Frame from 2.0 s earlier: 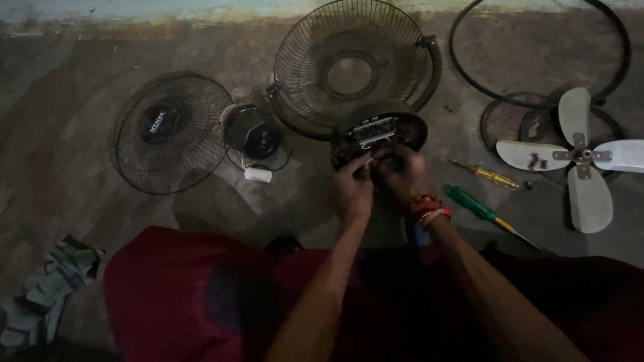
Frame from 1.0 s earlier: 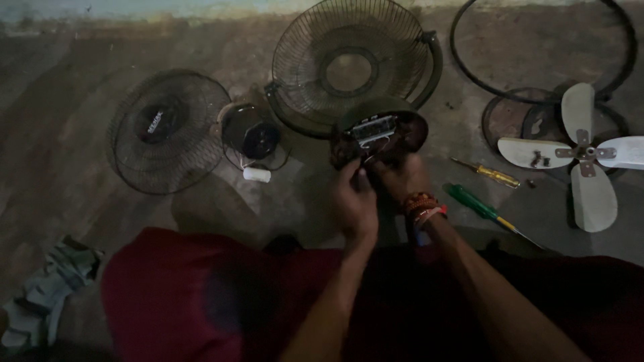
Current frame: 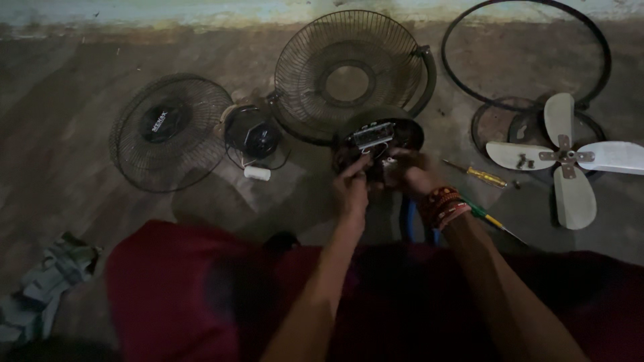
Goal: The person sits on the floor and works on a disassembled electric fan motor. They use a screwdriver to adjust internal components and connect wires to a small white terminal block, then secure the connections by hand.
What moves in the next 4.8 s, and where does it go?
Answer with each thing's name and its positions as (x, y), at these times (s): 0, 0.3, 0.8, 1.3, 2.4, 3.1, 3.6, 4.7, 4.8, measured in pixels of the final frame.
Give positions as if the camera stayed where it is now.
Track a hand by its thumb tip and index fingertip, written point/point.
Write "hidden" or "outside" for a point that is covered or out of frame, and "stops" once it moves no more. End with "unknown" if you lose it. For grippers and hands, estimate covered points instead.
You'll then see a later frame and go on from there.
left hand: (360, 175)/(370, 159) (361, 176)/(370, 161) (362, 174)/(367, 160) (361, 174)/(368, 163) (366, 187)/(363, 167) (368, 191)/(363, 168) (371, 188)/(360, 168) (363, 192)/(360, 170) (364, 192)/(360, 173)
right hand: (405, 167)/(390, 155) (390, 172)/(393, 159) (384, 173)/(379, 163) (388, 173)/(383, 157) (378, 177)/(378, 147) (381, 180)/(377, 157) stops

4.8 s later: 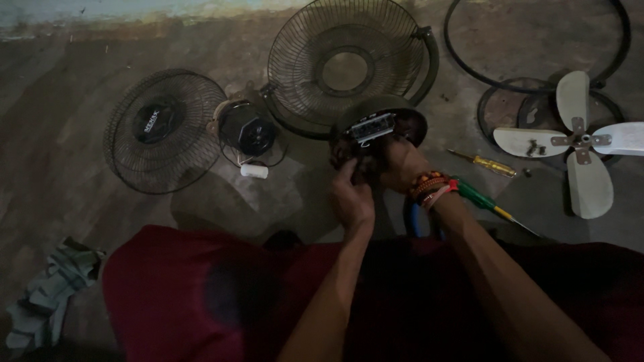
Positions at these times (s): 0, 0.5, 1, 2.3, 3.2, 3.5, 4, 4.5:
left hand: (359, 183)/(354, 163) (365, 175)/(355, 162) (364, 172)/(353, 153) (376, 174)/(358, 141) (377, 173)/(357, 147) (378, 168)/(360, 146) (384, 178)/(356, 148) (379, 166)/(362, 144)
right hand: (380, 169)/(375, 146) (375, 161)/(379, 138) (377, 157)/(380, 134) (383, 161)/(389, 137) (452, 125)/(463, 117) (439, 130)/(448, 114) (442, 109)/(438, 96) (422, 129)/(419, 114)

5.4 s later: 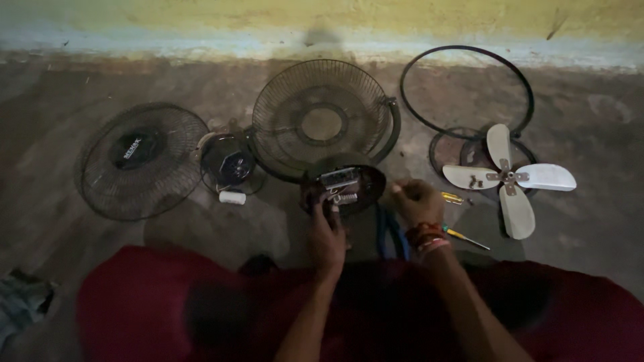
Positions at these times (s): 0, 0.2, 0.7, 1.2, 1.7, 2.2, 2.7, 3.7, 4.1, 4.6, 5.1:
left hand: (335, 209)/(325, 194) (334, 206)/(324, 191) (332, 208)/(326, 194) (333, 212)/(325, 189) (340, 218)/(330, 192) (341, 218)/(330, 192) (342, 218)/(335, 191) (348, 219)/(333, 187) stops
right hand: (397, 187)/(404, 185) (390, 190)/(397, 193) (349, 209)/(352, 205) (346, 211)/(349, 203) (347, 207)/(351, 202) (348, 207)/(353, 200) (350, 207)/(353, 197) (354, 203)/(359, 192) (351, 203)/(356, 190) stops

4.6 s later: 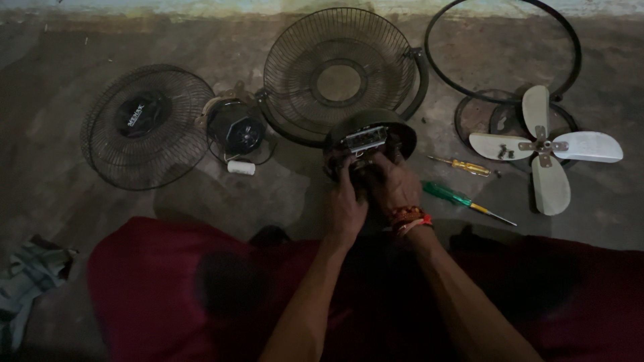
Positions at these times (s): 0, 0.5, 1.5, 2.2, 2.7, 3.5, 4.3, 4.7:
left hand: (365, 187)/(348, 155) (367, 189)/(353, 157) (363, 182)/(347, 156) (368, 180)/(346, 156) (355, 177)/(343, 160) (352, 189)/(344, 163) stops
right hand: (365, 176)/(370, 156) (369, 174)/(371, 156) (390, 168)/(400, 163) (410, 142)/(410, 135) (424, 156)/(429, 158) (358, 179)/(367, 175) (358, 176)/(367, 177) (359, 178)/(362, 174)

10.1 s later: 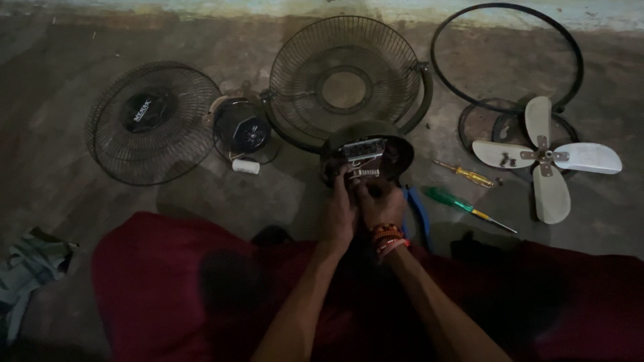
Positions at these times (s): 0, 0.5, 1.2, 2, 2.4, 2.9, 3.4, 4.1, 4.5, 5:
left hand: (358, 198)/(346, 168) (357, 195)/(346, 162) (357, 192)/(349, 163) (353, 186)/(348, 161) (351, 187)/(347, 166) (361, 186)/(345, 164) (360, 185)/(345, 162) (355, 194)/(349, 163) (350, 192)/(349, 168) (345, 180)/(346, 174)
right hand: (358, 183)/(364, 181) (358, 181)/(365, 182) (359, 182)/(362, 181) (357, 180)/(363, 183) (357, 180)/(367, 182) (357, 180)/(366, 179) (357, 180)/(366, 176) (369, 178)/(369, 176) stops

